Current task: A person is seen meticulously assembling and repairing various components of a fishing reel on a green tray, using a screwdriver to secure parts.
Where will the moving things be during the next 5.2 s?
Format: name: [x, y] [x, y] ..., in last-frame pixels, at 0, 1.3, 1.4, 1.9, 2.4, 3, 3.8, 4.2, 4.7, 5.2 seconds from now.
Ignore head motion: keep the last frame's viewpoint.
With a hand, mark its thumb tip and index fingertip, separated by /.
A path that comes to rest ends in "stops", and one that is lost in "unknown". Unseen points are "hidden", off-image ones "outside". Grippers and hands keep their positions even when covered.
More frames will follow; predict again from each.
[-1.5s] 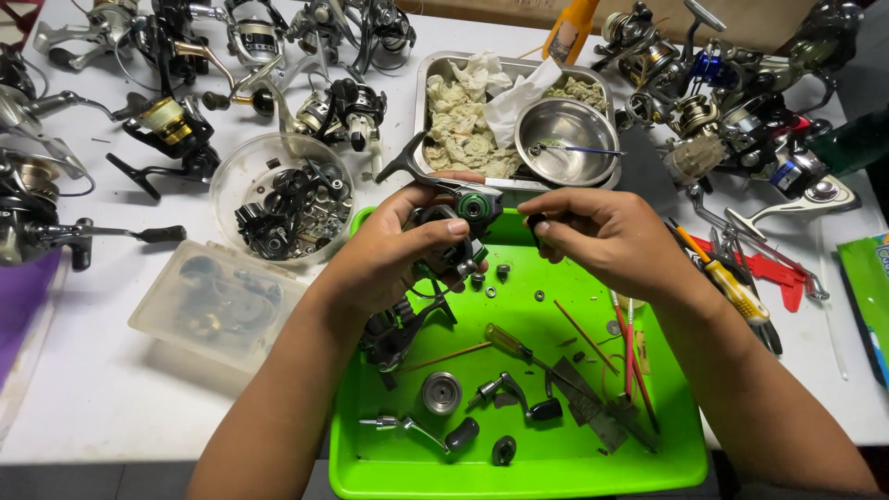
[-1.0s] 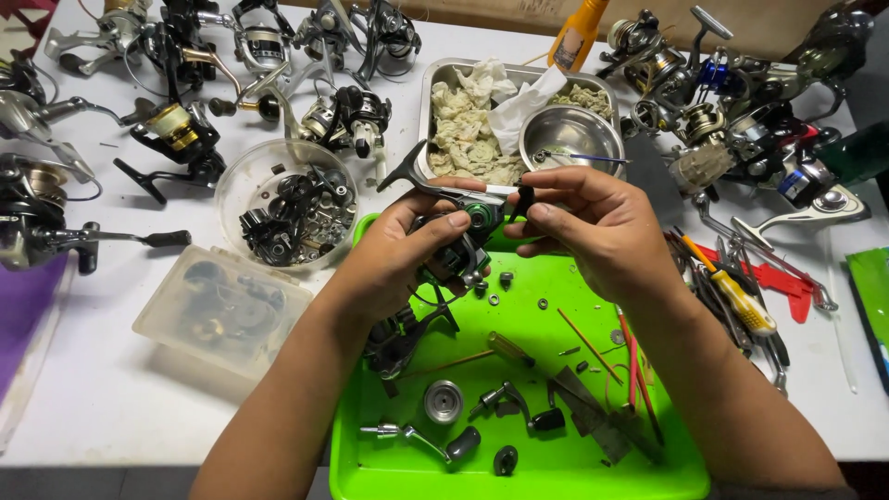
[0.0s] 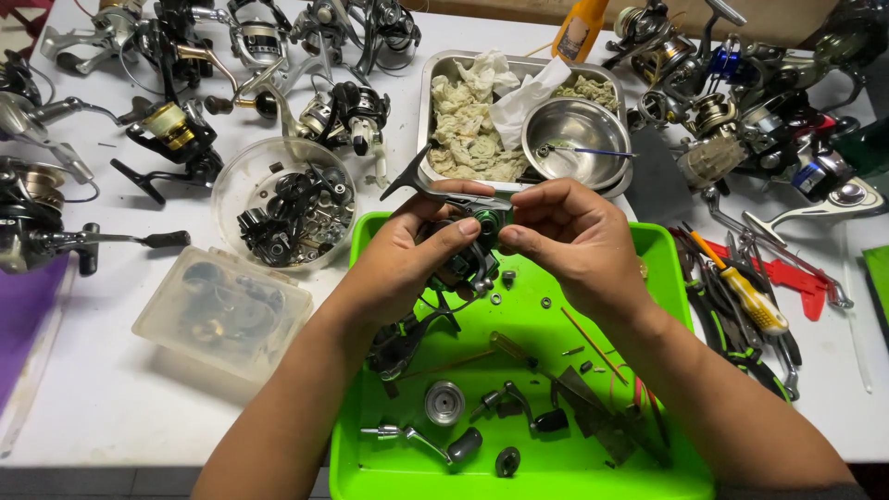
green and black spinning reel: [465, 236] [409, 193] [399, 189] [404, 193] [404, 197] [410, 198] [456, 235] [457, 238] stops
left hand: [474, 226]/[486, 195] [402, 180]/[413, 141] [390, 172]/[403, 133] [392, 176]/[410, 136] [393, 178]/[412, 140] [397, 181]/[417, 143] [448, 213]/[470, 181] [455, 218]/[476, 188] [461, 220]/[475, 186] [464, 223]/[472, 184]
right hand: [506, 237]/[516, 207] [507, 245]/[500, 231] [486, 245]/[481, 246] [428, 246]/[452, 249] [470, 242]/[474, 249] [458, 246]/[445, 249] [518, 221]/[513, 221] [515, 224]/[511, 221] [513, 219]/[511, 215] [517, 215]/[512, 211]

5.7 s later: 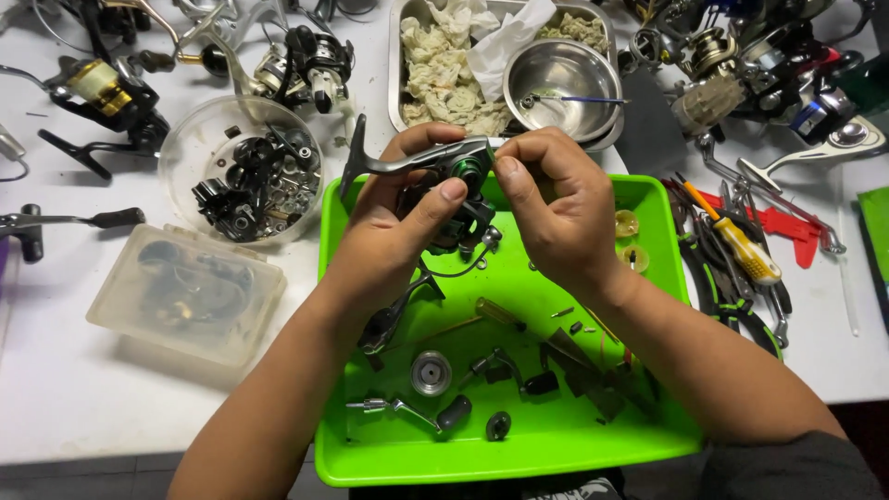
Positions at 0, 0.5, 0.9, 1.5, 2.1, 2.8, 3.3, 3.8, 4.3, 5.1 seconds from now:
green and black spinning reel: [451, 194] [454, 199] [430, 177] [418, 176] [414, 180] [418, 188] [418, 186] [420, 183] stops
yellow screwdriver with orange shaft: [735, 239] [735, 239] [735, 239] [734, 239] [809, 215] [581, 176] [566, 188] [564, 185] [564, 184] [565, 197]
left hand: [460, 187]/[458, 144] [459, 194]/[456, 146] [424, 161]/[431, 125] [411, 154]/[422, 120] [403, 157]/[415, 123] [418, 177]/[425, 132] [415, 172]/[420, 127] [417, 164]/[423, 123] [418, 166]/[424, 123] [431, 170]/[434, 129]
right hand: [507, 159]/[501, 172] [508, 161]/[503, 185] [523, 159]/[528, 153] [736, 267]/[749, 240] [818, 234]/[816, 217] [577, 191]/[586, 160] [568, 199]/[574, 173] [567, 195]/[571, 169] [569, 196]/[573, 169] [550, 231]/[574, 184]

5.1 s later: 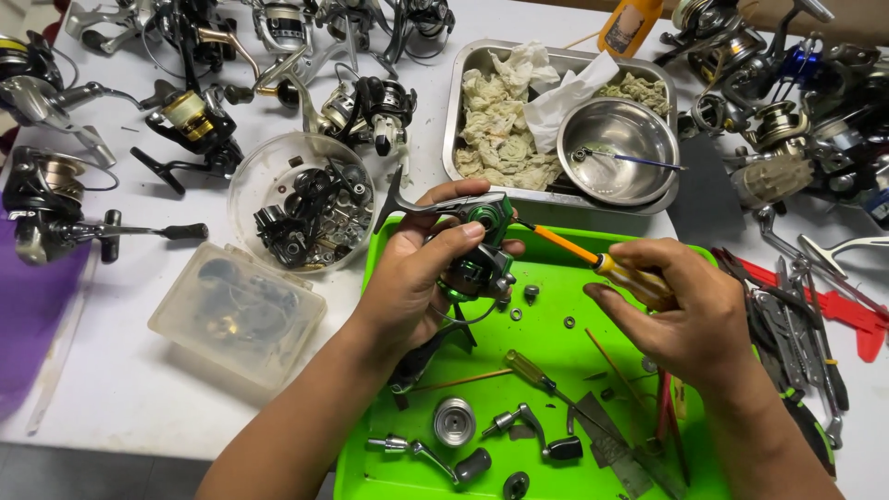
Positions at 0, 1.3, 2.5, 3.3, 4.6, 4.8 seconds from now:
right hand: [592, 296]/[622, 254] [585, 301]/[615, 255] [597, 285]/[621, 261] [604, 283]/[617, 261] [592, 296]/[625, 263] [609, 281]/[611, 260]

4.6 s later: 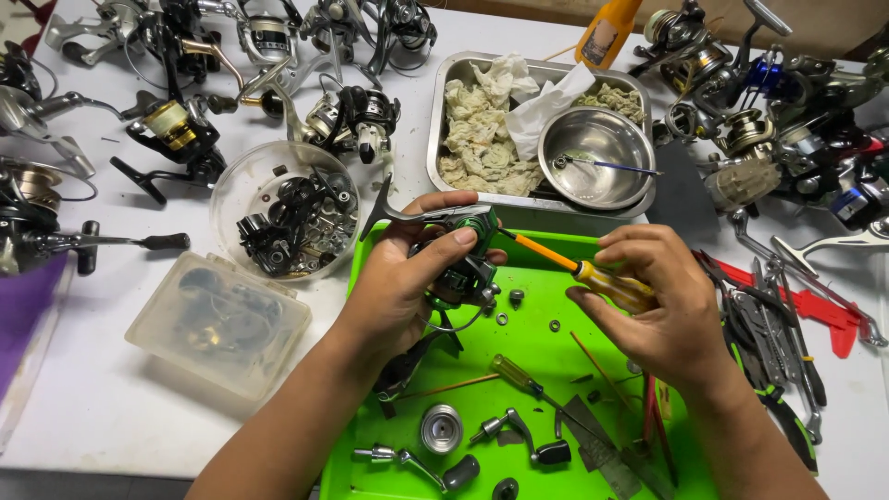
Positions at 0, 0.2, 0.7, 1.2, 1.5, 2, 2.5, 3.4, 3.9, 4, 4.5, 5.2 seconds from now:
green and black spinning reel: [460, 251] [460, 251] [459, 252] [458, 255] [459, 254] [461, 260] [459, 265] [466, 269] [469, 270] [468, 271] [486, 292] [497, 291]
yellow screwdriver with orange shaft: [589, 274] [586, 269] [589, 273] [589, 273] [586, 276] [586, 280] [576, 284] [601, 290] [777, 297] [765, 302] [759, 320] [759, 320]
left hand: [472, 237]/[472, 202] [472, 237]/[472, 202] [474, 239]/[472, 203] [479, 242]/[478, 206] [481, 244]/[480, 208] [485, 251]/[486, 215] [484, 257]/[490, 221] [488, 264]/[491, 225] [485, 264]/[490, 223] [487, 262]/[491, 223] [494, 264]/[519, 248] [498, 276]/[510, 210]
right hand: [573, 296]/[602, 262] [588, 281]/[590, 261] [567, 301]/[602, 255] [577, 291]/[608, 269] [564, 305]/[586, 267] [573, 296]/[579, 251] [577, 300]/[563, 276] [596, 303]/[576, 273] [774, 319]/[788, 284] [760, 323]/[776, 288] [693, 289]/[702, 252] [508, 272]/[518, 277]

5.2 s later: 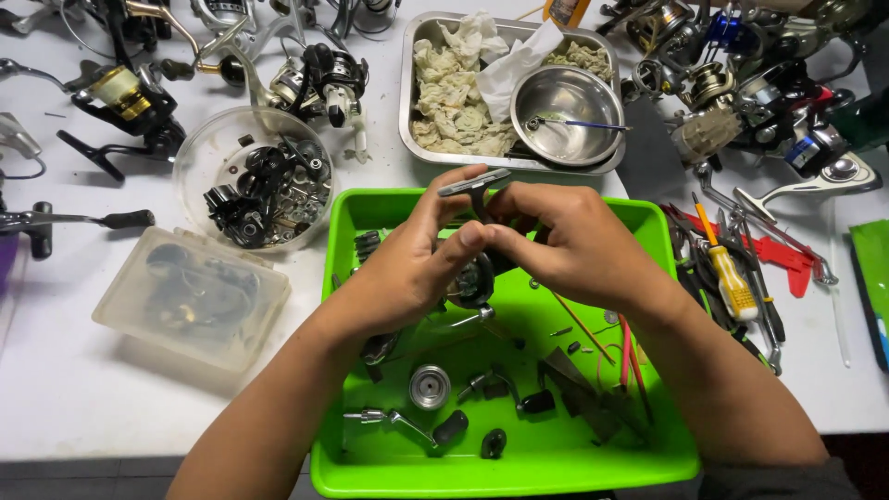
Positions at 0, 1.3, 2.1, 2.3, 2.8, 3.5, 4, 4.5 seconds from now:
green and black spinning reel: [475, 250] [487, 212] [499, 203] [508, 194] [509, 201] [555, 129] [569, 115] [568, 100]
left hand: [475, 228]/[484, 169] [495, 251]/[481, 157] [487, 240]/[477, 157] [453, 194]/[451, 154] [466, 202]/[465, 183] [382, 153]/[408, 130] [371, 148]/[365, 106] [365, 157]/[357, 111]
right hand: [484, 231]/[495, 236] [514, 196]/[518, 188] [529, 183]/[529, 178] [538, 176]/[536, 169] [538, 172]/[533, 169] [589, 119]/[584, 122] [604, 117]/[592, 112] [606, 105]/[600, 99]

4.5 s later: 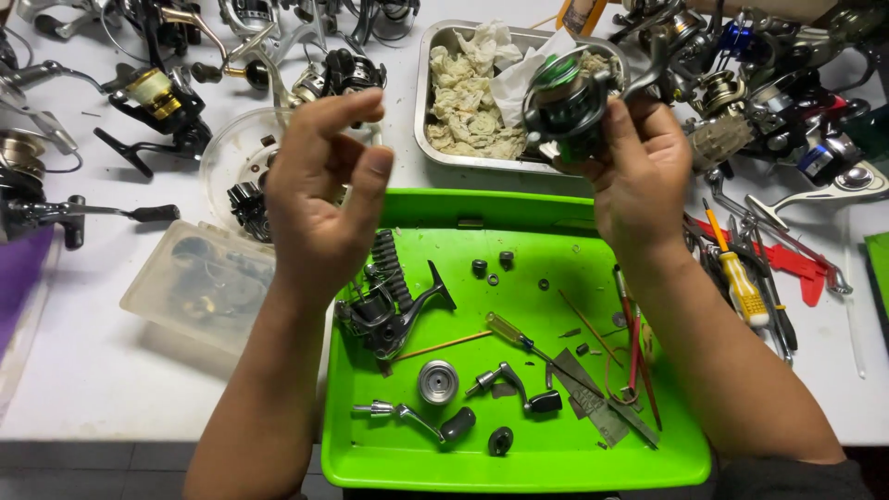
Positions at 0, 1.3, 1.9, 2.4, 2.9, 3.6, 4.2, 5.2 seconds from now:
green and black spinning reel: [578, 103] [474, 234] [456, 214] [446, 204] [453, 204] [455, 203] [455, 203] [459, 193]
dark reel crank with black knob: [517, 385] [517, 385] [517, 385] [497, 383] [539, 330] [531, 220] [521, 226] [515, 227]
left hand: [383, 150]/[377, 108] [488, 263]/[487, 186] [469, 221]/[483, 171] [451, 196]/[455, 168] [459, 202]/[465, 171] [473, 213]/[472, 175] [479, 216]/[469, 167] [481, 208]/[479, 170]
right hand: [615, 108]/[610, 102] [489, 220]/[503, 211] [526, 232]/[537, 210] [513, 385]/[483, 356] [526, 335]/[513, 315] [531, 215]/[530, 201] [519, 215]/[519, 214] [508, 218]/[518, 202]

